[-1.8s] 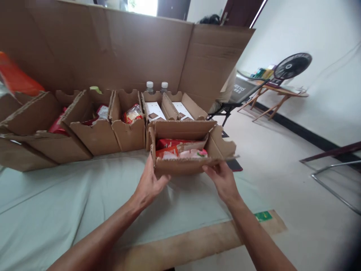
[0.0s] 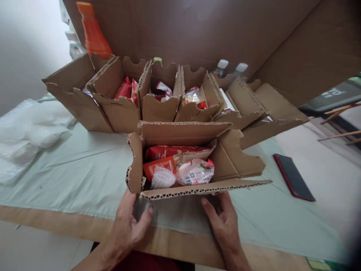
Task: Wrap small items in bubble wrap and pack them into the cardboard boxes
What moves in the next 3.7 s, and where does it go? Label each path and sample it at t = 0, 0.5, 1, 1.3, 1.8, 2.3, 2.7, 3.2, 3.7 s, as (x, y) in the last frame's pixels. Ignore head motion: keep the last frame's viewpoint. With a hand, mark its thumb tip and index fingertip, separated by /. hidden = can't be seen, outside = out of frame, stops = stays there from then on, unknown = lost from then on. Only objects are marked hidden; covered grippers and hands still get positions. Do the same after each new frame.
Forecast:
cardboard box of red snack packets: (189, 162) (252, 175) (335, 192) (352, 193) (340, 155) (324, 130) outside stops
cardboard box holding a white carton: (271, 114) (271, 114) (271, 114) (271, 114) (271, 114) (271, 114) (271, 114) (323, 181) (342, 235)

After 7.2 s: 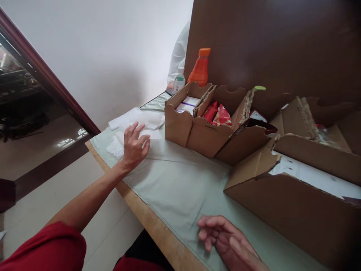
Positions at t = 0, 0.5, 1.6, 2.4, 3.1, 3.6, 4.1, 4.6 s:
long strip of bubble wrap: (148, 136) (202, 219) hidden outside outside outside outside (186, 225)
left hand: (148, 140)/(150, 140) (189, 199)/(190, 199) outside/(214, 268) (237, 202)/(232, 173) (235, 229)/(247, 201) (192, 221)/(207, 207) (201, 216)/(203, 214) (193, 161)/(200, 147)
right hand: (230, 234)/(206, 225) (227, 239)/(221, 202) unknown

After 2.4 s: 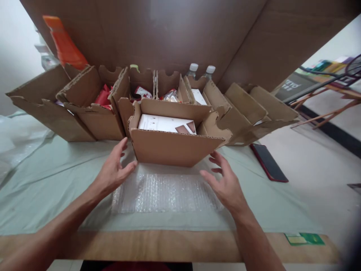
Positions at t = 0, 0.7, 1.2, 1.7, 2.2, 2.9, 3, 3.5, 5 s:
long strip of bubble wrap: (166, 190) (166, 190) (168, 194) (169, 201) (87, 209) (92, 183) (93, 183) (88, 182) (101, 202)
left hand: (136, 160)/(131, 141) (137, 180)/(134, 156) (112, 198)/(121, 178) (118, 189)/(120, 186) (96, 147)/(99, 131) (81, 221)/(85, 200) (81, 221)/(83, 198) (84, 229)/(84, 209) (90, 226)/(93, 209)
right hand: (203, 168)/(210, 154) (186, 180)/(184, 168) (225, 209)/(222, 193) (207, 189)/(212, 189) (111, 250)/(103, 240) (126, 218)/(128, 196) (122, 225)/(117, 209) (112, 212)/(106, 212) (116, 214)/(110, 208)

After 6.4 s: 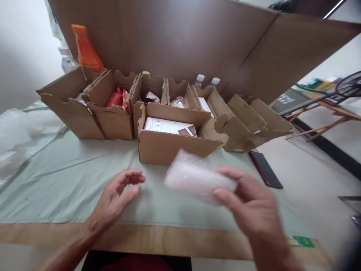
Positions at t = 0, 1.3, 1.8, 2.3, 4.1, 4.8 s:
cardboard box holding a white carton: (178, 135) (178, 135) (178, 135) (154, 172) (278, 186) (268, 149)
long strip of bubble wrap: (197, 178) (201, 132) (202, 132) (190, 167) (279, 210) (262, 170)
left hand: (140, 185)/(141, 177) (145, 179)/(150, 178) (142, 158)/(130, 134) (124, 192)/(116, 177) (214, 187)/(212, 165) (217, 206)/(222, 177)
right hand: (209, 184)/(209, 170) (204, 127)/(199, 131) (203, 157)/(206, 143) (181, 190)/(188, 162) (240, 211)/(247, 201) (238, 180)/(248, 176)

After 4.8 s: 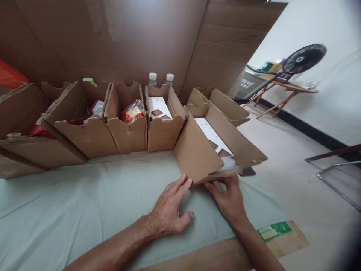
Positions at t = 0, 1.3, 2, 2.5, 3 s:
cardboard box holding a white carton: (213, 147) (188, 116) stops
cardboard box holding a white carton: (164, 118) (164, 118) (165, 116) (163, 139) (161, 172)
left hand: (188, 216)/(190, 180) (188, 215)/(194, 196) (183, 202)/(188, 190) (129, 218)/(125, 189) (111, 212)/(103, 183)
right hand: (206, 179)/(217, 171) (185, 153)/(186, 145) (161, 130)/(157, 126) unknown

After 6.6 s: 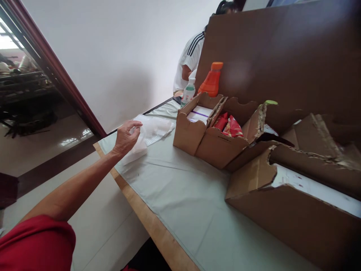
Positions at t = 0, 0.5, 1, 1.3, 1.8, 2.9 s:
sheet of bubble wrap: (135, 143) (153, 170) (209, 258) (212, 262) (221, 249) (152, 129)
left hand: (138, 128)/(143, 126) (156, 138)/(160, 136) (218, 226)/(222, 223) (211, 214)/(216, 214) (196, 203)/(200, 192) (137, 152)/(139, 139)

